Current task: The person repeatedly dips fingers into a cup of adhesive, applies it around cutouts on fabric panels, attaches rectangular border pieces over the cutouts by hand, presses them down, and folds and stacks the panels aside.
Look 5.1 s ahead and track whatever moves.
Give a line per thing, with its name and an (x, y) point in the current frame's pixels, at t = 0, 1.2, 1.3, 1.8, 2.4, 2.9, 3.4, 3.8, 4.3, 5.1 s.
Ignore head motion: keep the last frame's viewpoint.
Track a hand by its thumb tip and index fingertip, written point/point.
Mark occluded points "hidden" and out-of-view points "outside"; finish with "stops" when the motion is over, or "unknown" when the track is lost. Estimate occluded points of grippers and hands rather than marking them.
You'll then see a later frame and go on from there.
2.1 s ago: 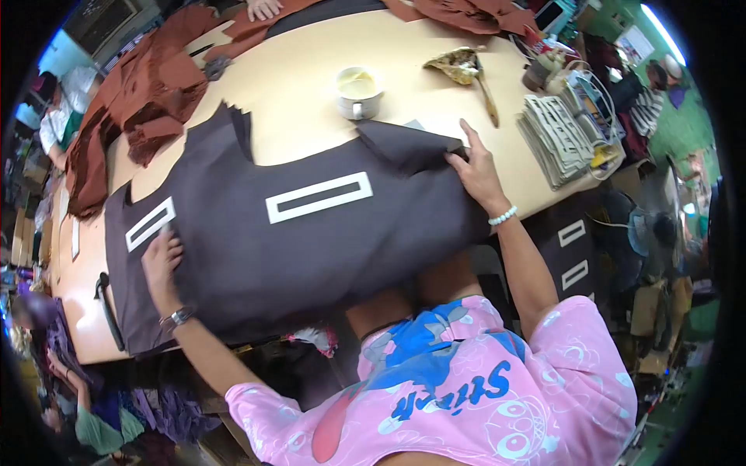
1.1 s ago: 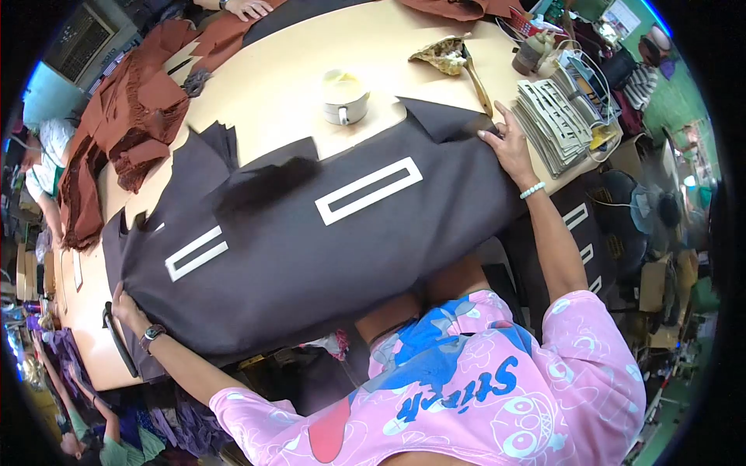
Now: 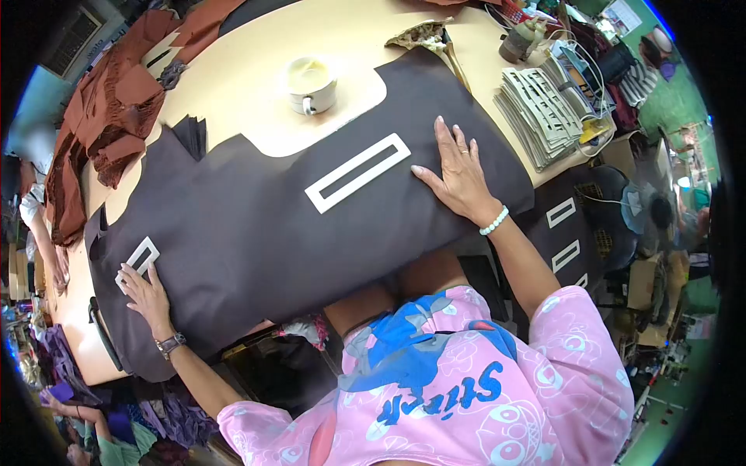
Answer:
dark fabric panel with white rectangular border: (367, 195) (369, 193) (369, 193) (369, 193) (369, 193) (369, 193) (369, 193) (369, 193) (369, 193) (442, 188)
left hand: (150, 263)/(123, 261) (355, 226)/(303, 196) (357, 227)/(303, 196) unknown
right hand: (416, 170)/(439, 120) (373, 100)/(341, 96) (388, 114)/(351, 105) (425, 165)/(391, 145) (417, 155)/(404, 129) (414, 160)/(390, 131) (365, 193)/(340, 166) (341, 213)/(311, 192) (431, 120)/(428, 85) (555, 131)/(574, 107)

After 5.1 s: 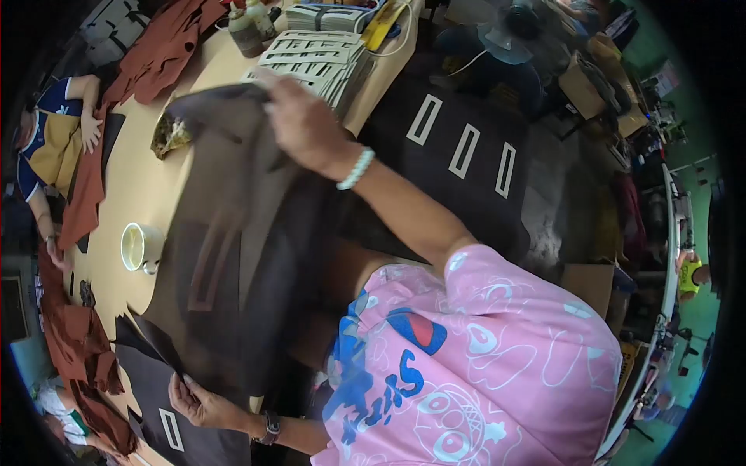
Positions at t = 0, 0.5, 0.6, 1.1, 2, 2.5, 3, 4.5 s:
dark fabric panel with white rectangular border: (239, 259) (498, 195) (505, 186) (445, 143) (420, 142) stops
dark fabric panel with white rectangular border: (181, 425) (181, 425) (181, 425) (181, 425) (181, 425) (181, 425) (181, 425) (231, 303)
left hand: (185, 376)/(180, 372) (439, 236)/(446, 206) (453, 218)/(456, 186) (395, 192)/(367, 172) (405, 224)/(390, 207) (249, 330)/(235, 320) (188, 394)/(172, 391) (230, 334)/(201, 335)
right hand: (276, 111)/(262, 74) (574, 145)/(578, 123) (576, 136)/(578, 115) (464, 65)/(461, 50) (414, 96)/(439, 75) (231, 225)/(222, 170) (219, 255)/(192, 220) (185, 191)/(148, 171)

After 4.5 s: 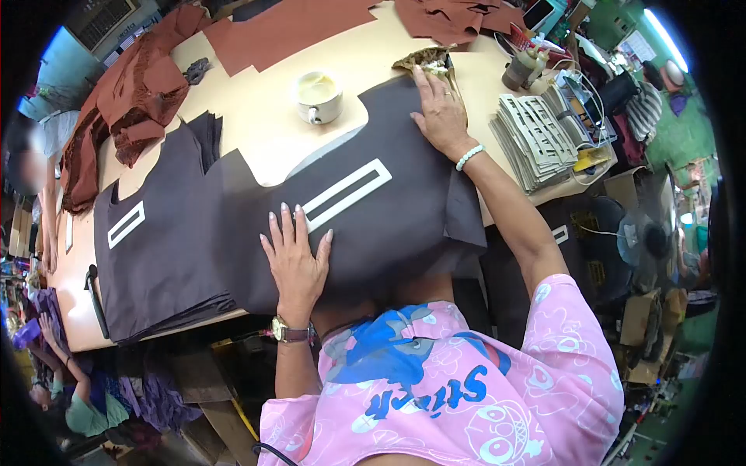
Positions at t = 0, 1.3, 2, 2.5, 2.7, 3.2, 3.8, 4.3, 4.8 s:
dark fabric panel with white rectangular border: (353, 216) (350, 219) (350, 219) (346, 222) (345, 223) (349, 225) (349, 222) (348, 219) (447, 234)
left hand: (326, 235)/(296, 209) (297, 220)/(274, 194) (296, 223)/(278, 204) (272, 241)/(257, 227) (271, 237)/(252, 220) (270, 238)/(251, 232) (247, 241)/(231, 228) (234, 241)/(208, 235) (280, 211)/(261, 194)
right hand: (410, 110)/(415, 67) (405, 182)/(375, 168) (392, 190)/(386, 159) (384, 192)/(363, 166) (369, 202)/(346, 176) (325, 233)/(300, 207) (415, 146)/(418, 111) (430, 127)/(455, 103) (540, 202)/(560, 173)

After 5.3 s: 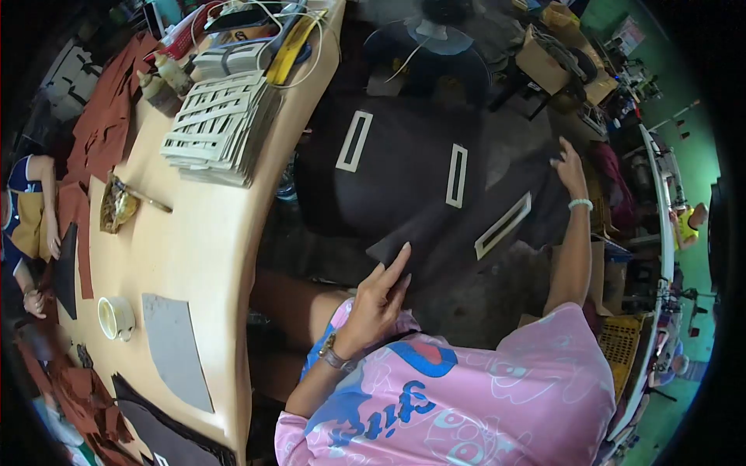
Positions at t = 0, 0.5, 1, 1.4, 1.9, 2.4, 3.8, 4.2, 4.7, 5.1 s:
dark fabric panel with white rectangular border: (484, 227) (411, 179) (398, 175) (371, 179) stops
dark fabric panel with white rectangular border: (166, 445) (166, 445) (166, 445) (166, 445) (166, 445) (166, 445) (166, 445) (166, 445) outside (195, 406)
left hand: (398, 282)/(401, 245) (368, 245)/(339, 215) (361, 239)/(331, 215) (325, 258)/(314, 241) unknown
right hand: (548, 160)/(553, 136) (440, 89)/(443, 62) (411, 97)/(414, 71) (352, 120)/(367, 80) unknown

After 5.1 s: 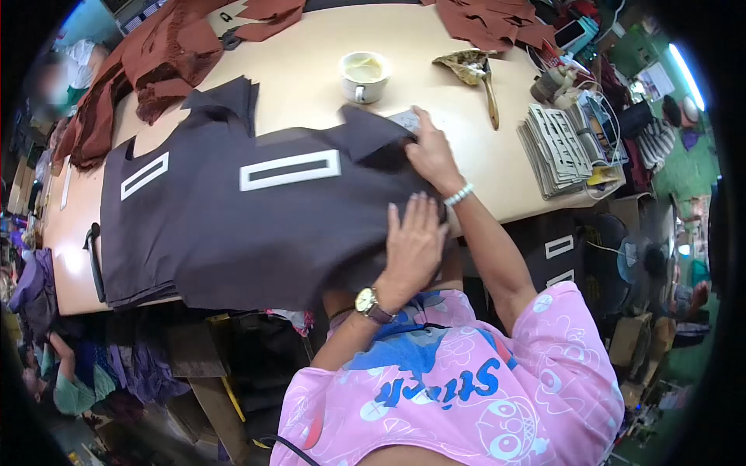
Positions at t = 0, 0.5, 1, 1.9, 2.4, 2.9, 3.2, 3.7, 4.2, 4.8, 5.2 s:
dark fabric panel with white rectangular border: (297, 204) (377, 188) (379, 183) (386, 182) (386, 182) (386, 182) (386, 182) (386, 182) (400, 182) (495, 233) (534, 343)
left hand: (441, 227)/(428, 201) (376, 205)/(348, 171) (382, 206)/(344, 175) (366, 199)/(343, 173) (366, 199)/(344, 174) (325, 201)/(304, 175) (291, 203)/(260, 184) (277, 212)/(251, 189) (264, 202)/(226, 172) (376, 199)/(381, 169) (516, 310)/(535, 297)
right hand: (407, 144)/(415, 103) (469, 125)/(480, 84) (353, 93)/(369, 66) (448, 157)/(416, 135) (427, 162)/(423, 135) (424, 158)/(409, 128) (395, 172)/(376, 142) (357, 195)/(330, 174) (474, 110)/(477, 89) (575, 245)/(584, 228) (589, 367)/(600, 359)

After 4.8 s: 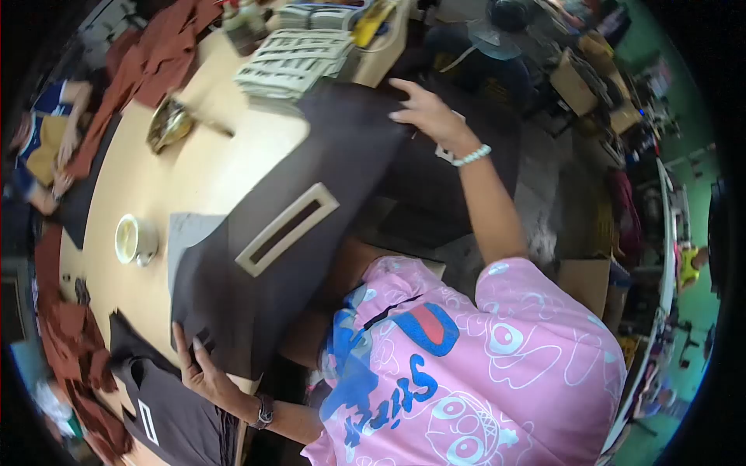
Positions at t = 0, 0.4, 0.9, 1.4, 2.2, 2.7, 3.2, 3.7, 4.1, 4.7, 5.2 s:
dark fabric panel with white rectangular border: (291, 235) (487, 208) (489, 178) (483, 178) (467, 187) stops
dark fabric panel with white rectangular border: (166, 417) (166, 417) (166, 417) (166, 417) (166, 417) (166, 417) (185, 387) (203, 359) (211, 346) (213, 352) (206, 348)
left hand: (195, 340)/(177, 321) (411, 237)/(418, 202) (468, 241)/(456, 198) (466, 242)/(445, 208) (216, 356)/(191, 348) (181, 388)/(166, 385) (208, 360)/(193, 346) (177, 380)/(167, 377) (166, 422)/(166, 427) (168, 438)/(162, 436) (176, 455)/(174, 457)
right hand: (395, 118)/(391, 90) (563, 162)/(566, 144) (521, 103)/(525, 87) (491, 101)/(493, 84) (233, 256)/(207, 219) (228, 266)/(202, 237) (177, 326)/(153, 278) (186, 276)/(158, 237) (181, 273)/(154, 241) (180, 267)/(160, 227) (198, 229)/(175, 192)

